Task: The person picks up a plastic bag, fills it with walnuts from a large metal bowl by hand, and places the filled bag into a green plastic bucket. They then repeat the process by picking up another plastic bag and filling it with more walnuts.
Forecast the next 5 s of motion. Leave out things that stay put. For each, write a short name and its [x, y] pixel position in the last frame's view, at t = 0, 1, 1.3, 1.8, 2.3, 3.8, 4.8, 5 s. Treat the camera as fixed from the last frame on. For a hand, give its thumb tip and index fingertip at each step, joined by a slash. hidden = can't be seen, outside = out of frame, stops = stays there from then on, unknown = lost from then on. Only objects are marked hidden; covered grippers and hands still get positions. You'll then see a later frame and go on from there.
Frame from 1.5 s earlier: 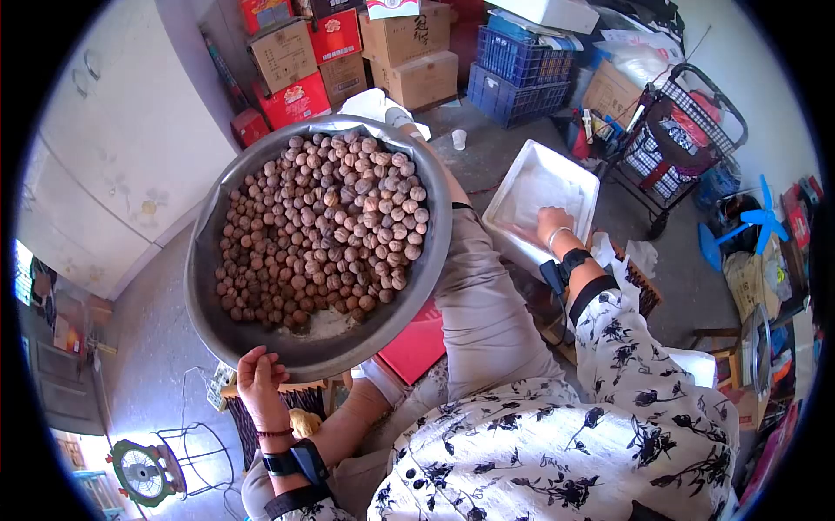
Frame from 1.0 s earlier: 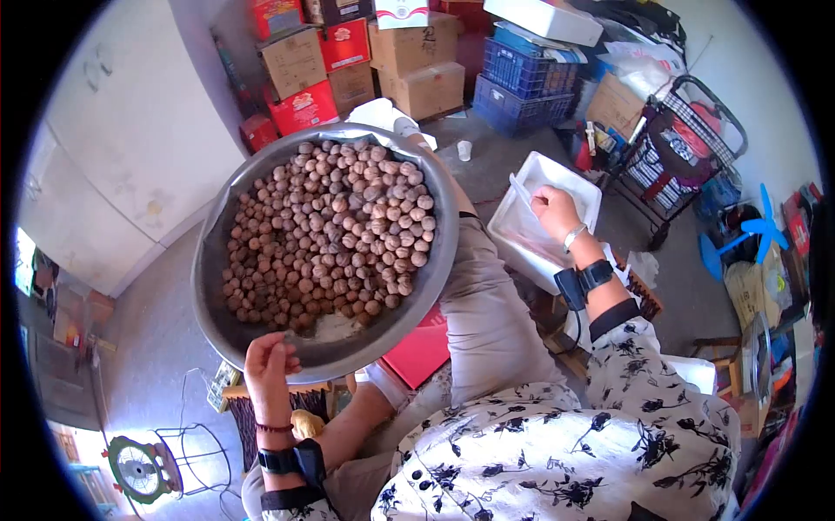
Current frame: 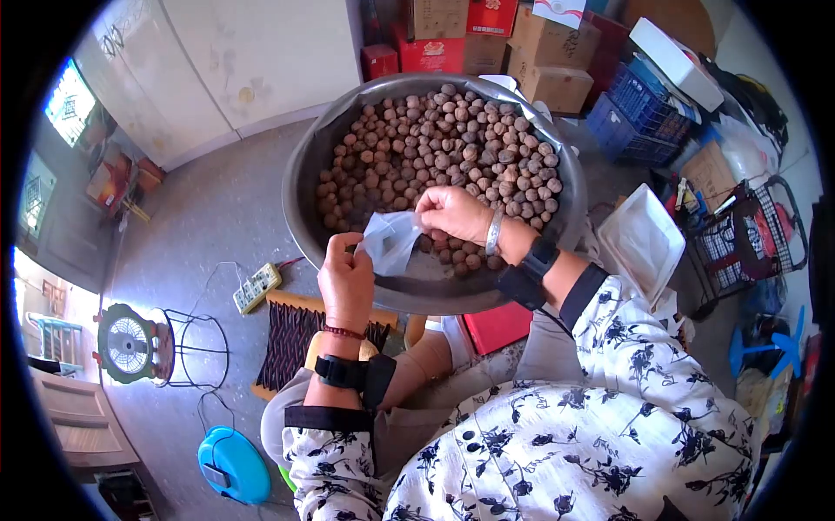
small translucent plastic bag: [389, 242] [397, 253] stops
brown walnut: hidden hidden [422, 225] [438, 241] hidden hidden hidden hidden
left hand: [359, 250]/[358, 241] [373, 241]/[375, 240] stops
right hand: [413, 214]/[415, 216] [452, 274]/[451, 265] [421, 234]/[420, 222] [435, 233]/[435, 235] [410, 226]/[413, 212] [492, 275]/[484, 261] [422, 220]/[423, 239] [431, 237]/[428, 234]

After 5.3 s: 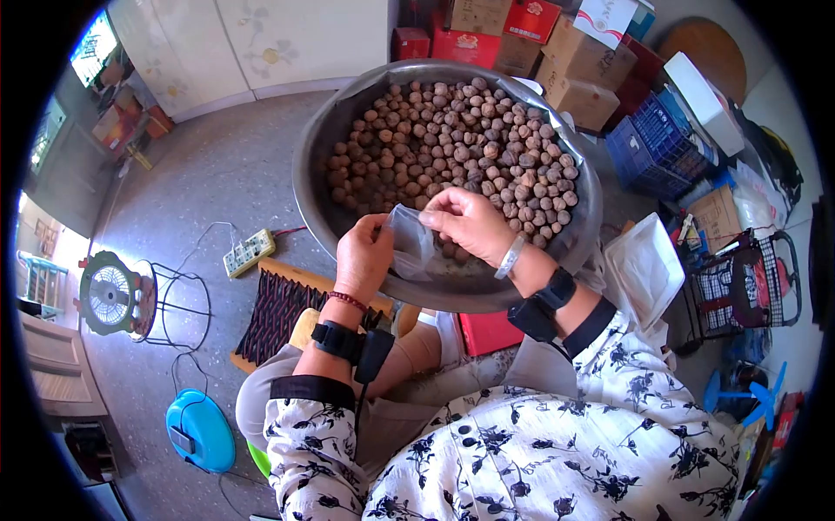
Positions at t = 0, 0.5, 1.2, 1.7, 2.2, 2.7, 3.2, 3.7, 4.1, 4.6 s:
small translucent plastic bag: [410, 242] [411, 240] [414, 248] [413, 249] [412, 250] [413, 253] [413, 253] [416, 254] stops
right hand: [423, 214]/[427, 212] [453, 249]/[445, 235] [458, 280]/[450, 261] [445, 251]/[444, 243] [432, 234]/[421, 215] [435, 217]/[432, 207] [445, 202]/[449, 201] [473, 255]/[470, 248] [477, 282]/[473, 275] [431, 222]/[427, 207]

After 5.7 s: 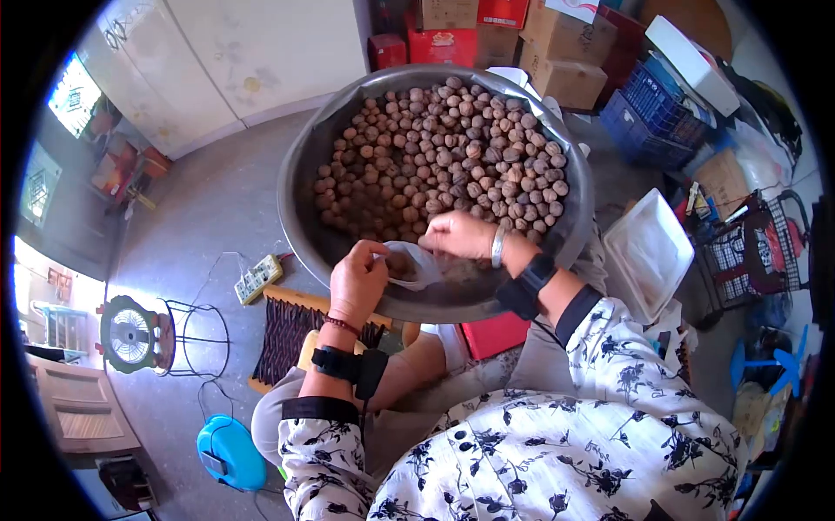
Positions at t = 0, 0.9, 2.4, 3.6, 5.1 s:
right hand: [420, 238]/[429, 245] [496, 269]/[483, 258] [420, 236]/[413, 215] [445, 287]/[433, 273] [433, 211]/[436, 193]

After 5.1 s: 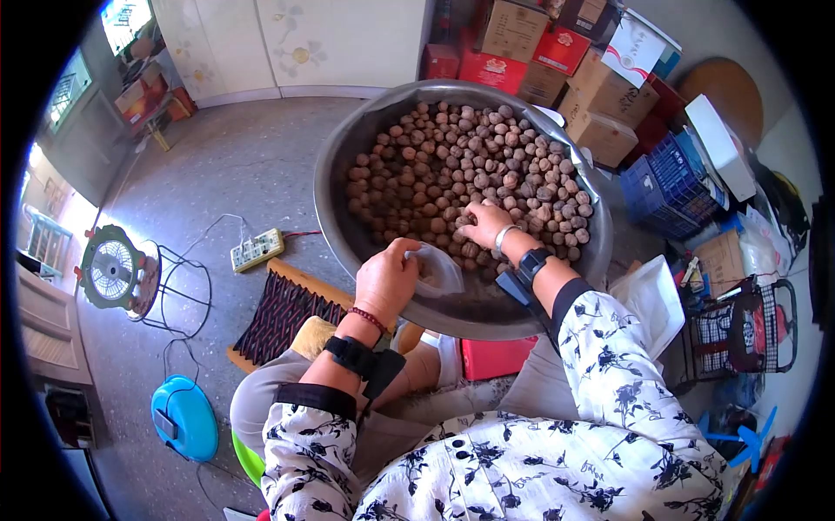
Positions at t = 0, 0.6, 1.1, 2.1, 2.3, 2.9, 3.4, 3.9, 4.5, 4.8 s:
brown walnut: [465, 221] [465, 213] [476, 215] [450, 243] hidden hidden hidden hidden hidden hidden
brown walnut: hidden hidden hidden hidden hidden hidden hidden hidden [501, 234] [475, 246]
right hand: [463, 227]/[469, 211] [461, 214]/[469, 206] [486, 208]/[480, 210] [454, 240]/[452, 237] [460, 237]/[458, 234] [502, 237]/[499, 225] [497, 233]/[504, 227] [486, 234]/[496, 227] [486, 237]/[486, 219] [467, 252]/[466, 237]

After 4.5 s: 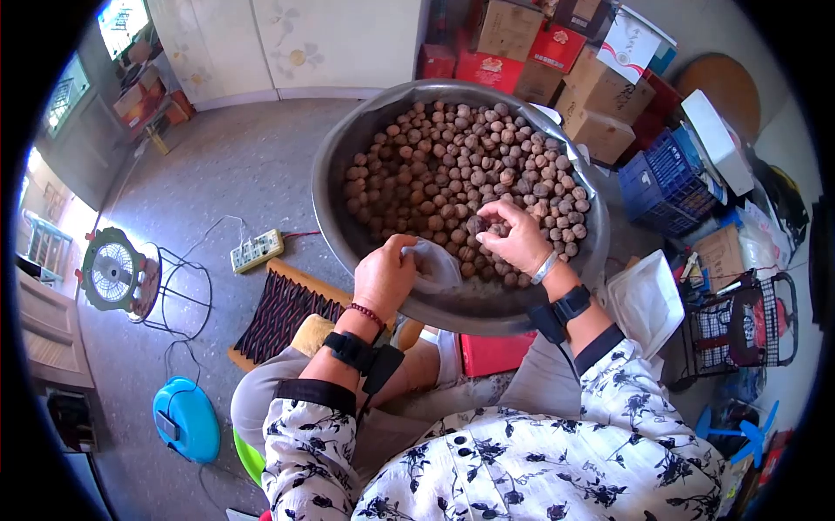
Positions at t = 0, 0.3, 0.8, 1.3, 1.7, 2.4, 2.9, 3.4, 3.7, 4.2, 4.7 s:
brown walnut: [497, 229] [471, 241] [468, 245] hidden hidden hidden hidden hidden hidden hidden hidden
brown walnut: hidden hidden hidden hidden hidden hidden [516, 221] [500, 229] [455, 235] hidden hidden
right hand: [482, 233]/[482, 214] [463, 247]/[462, 232] [469, 251]/[464, 234] [448, 259]/[444, 245] [496, 220]/[499, 207] [517, 223]/[522, 212] [515, 222]/[523, 214] [498, 216]/[495, 215] [462, 237]/[458, 229] [463, 241]/[459, 240] [436, 246]/[440, 245]

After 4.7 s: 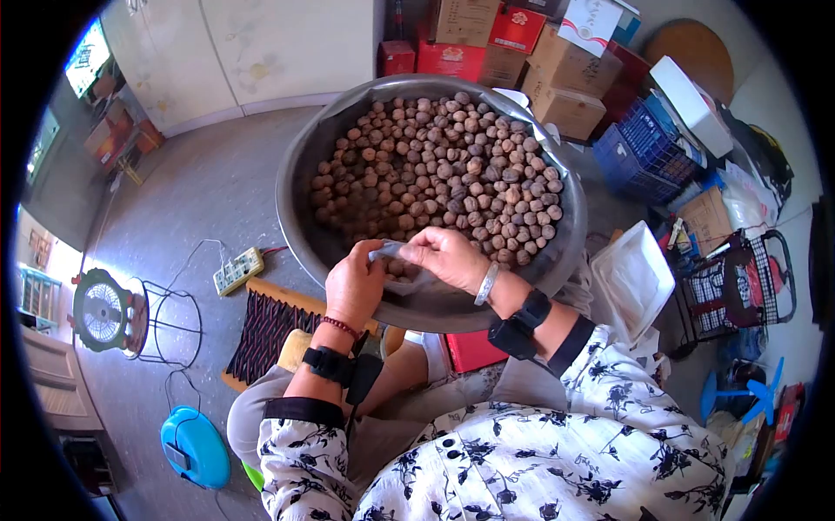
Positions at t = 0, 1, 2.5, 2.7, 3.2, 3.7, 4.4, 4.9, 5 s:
small translucent plastic bag: [398, 266] [402, 269] [402, 267] [403, 267] [398, 266] [407, 291] [173, 485] [253, 510] [259, 511]
left hand: [378, 257]/[378, 243] [376, 258]/[376, 243] [377, 258]/[377, 243] [377, 257]/[377, 242] [375, 255]/[375, 239] [397, 283]/[381, 244] [161, 495]/[173, 507] [239, 517]/outside [248, 519]/outside
right hand: [402, 249]/[408, 247] [504, 223]/[503, 210] [430, 246]/[432, 234] [422, 244]/[428, 238] [417, 269]/[427, 254] [414, 258]/[409, 259] [434, 272]/[440, 271] stops

